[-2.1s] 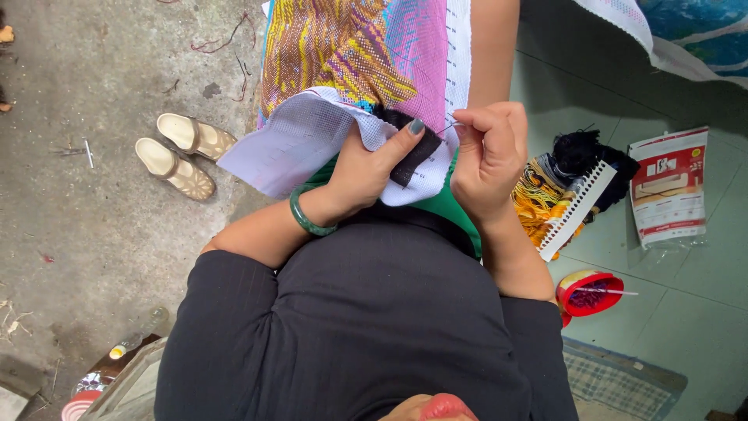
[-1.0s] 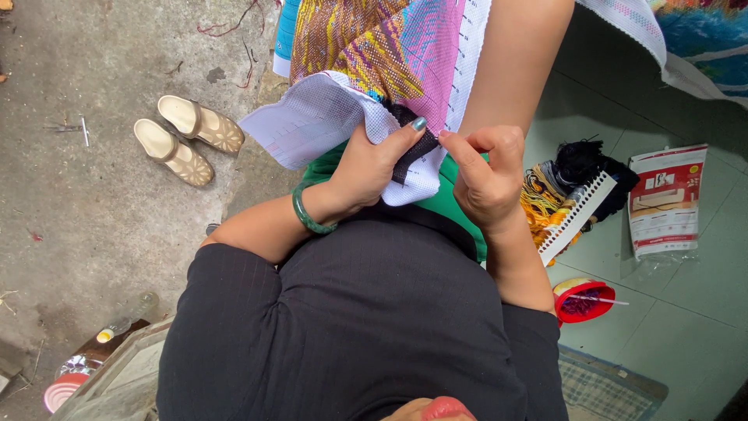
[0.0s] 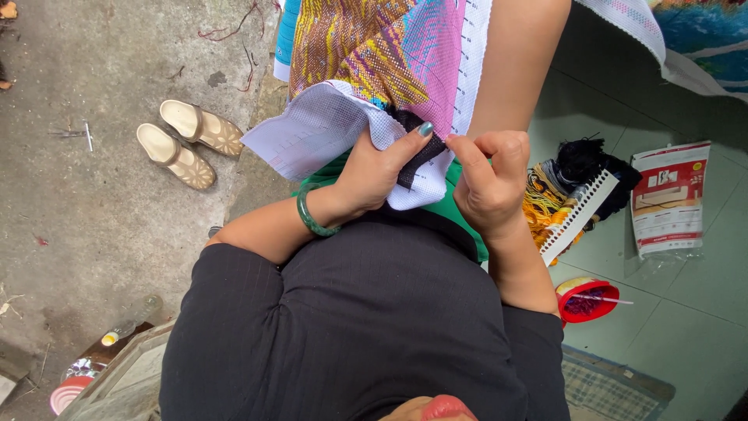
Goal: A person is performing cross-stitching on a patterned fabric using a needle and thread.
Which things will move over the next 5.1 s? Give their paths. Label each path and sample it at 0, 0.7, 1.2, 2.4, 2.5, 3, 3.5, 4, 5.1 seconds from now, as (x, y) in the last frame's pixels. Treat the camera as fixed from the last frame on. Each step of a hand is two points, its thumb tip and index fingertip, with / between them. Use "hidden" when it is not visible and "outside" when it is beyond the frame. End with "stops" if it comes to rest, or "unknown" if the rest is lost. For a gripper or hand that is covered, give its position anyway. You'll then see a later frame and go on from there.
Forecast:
left hand: (432, 129)/(413, 117) (432, 148)/(414, 126) (437, 147)/(423, 125) (441, 145)/(417, 121) (438, 144)/(413, 121) (439, 138)/(415, 120) (441, 143)/(420, 118) (439, 147)/(420, 127) (439, 150)/(426, 125)
right hand: (481, 144)/(443, 133) (475, 137)/(446, 137) (482, 144)/(453, 135) (465, 142)/(455, 142) (462, 140)/(454, 141) (454, 142)/(450, 141) (452, 140)/(448, 141) (469, 136)/(454, 135) (452, 140)/(463, 129)

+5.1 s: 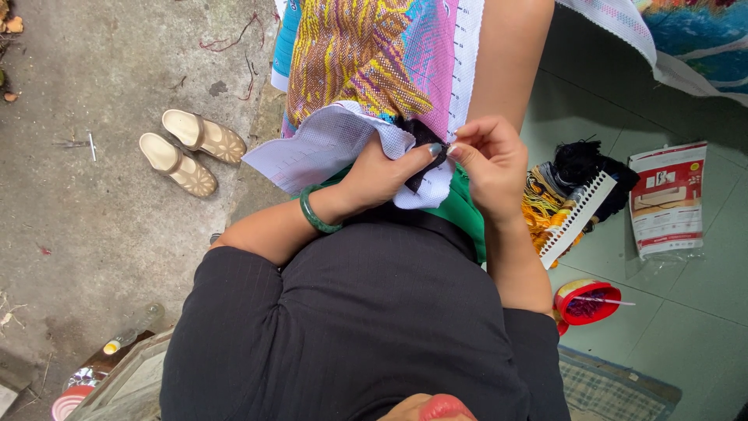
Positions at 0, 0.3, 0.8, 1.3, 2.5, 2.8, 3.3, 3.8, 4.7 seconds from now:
sewing needle with dark thread: (448, 145) (450, 147) (457, 153) (466, 146) (453, 137) (455, 139) (470, 142) (483, 138) (449, 136)
left hand: (434, 155)/(422, 131) (438, 166)/(428, 139) (446, 168)/(443, 155) (452, 166)/(444, 145) (438, 141)/(431, 125) (441, 139)/(434, 123) (445, 140)/(437, 130) (448, 136)/(436, 127) (440, 138)/(431, 124)
right hand: (447, 145)/(457, 134) (442, 148)/(458, 133) (449, 144)/(462, 160) (486, 153)/(484, 156) (458, 150)/(458, 135) (458, 149)/(459, 135) (489, 138)/(488, 142) (485, 138)/(489, 129) (462, 151)/(452, 136)

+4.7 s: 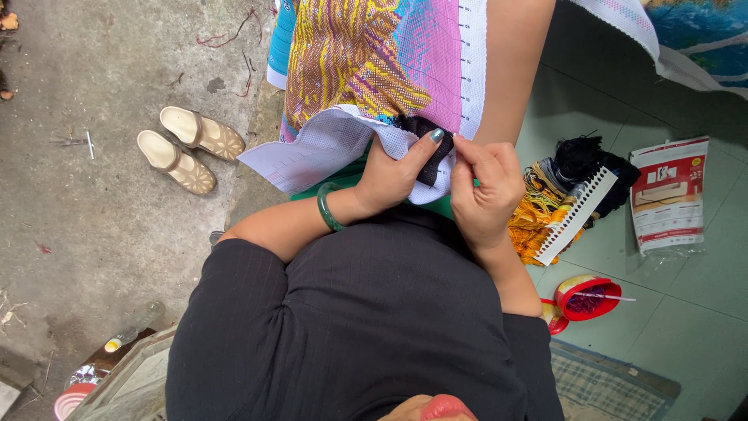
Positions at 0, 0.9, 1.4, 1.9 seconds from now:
left hand: (442, 136)/(432, 122) (438, 138)/(427, 117) (438, 132)/(426, 114) (429, 141)/(428, 143)
right hand: (464, 149)/(454, 134) (465, 142)/(455, 130) (465, 132)/(455, 128) (453, 137)/(452, 130)

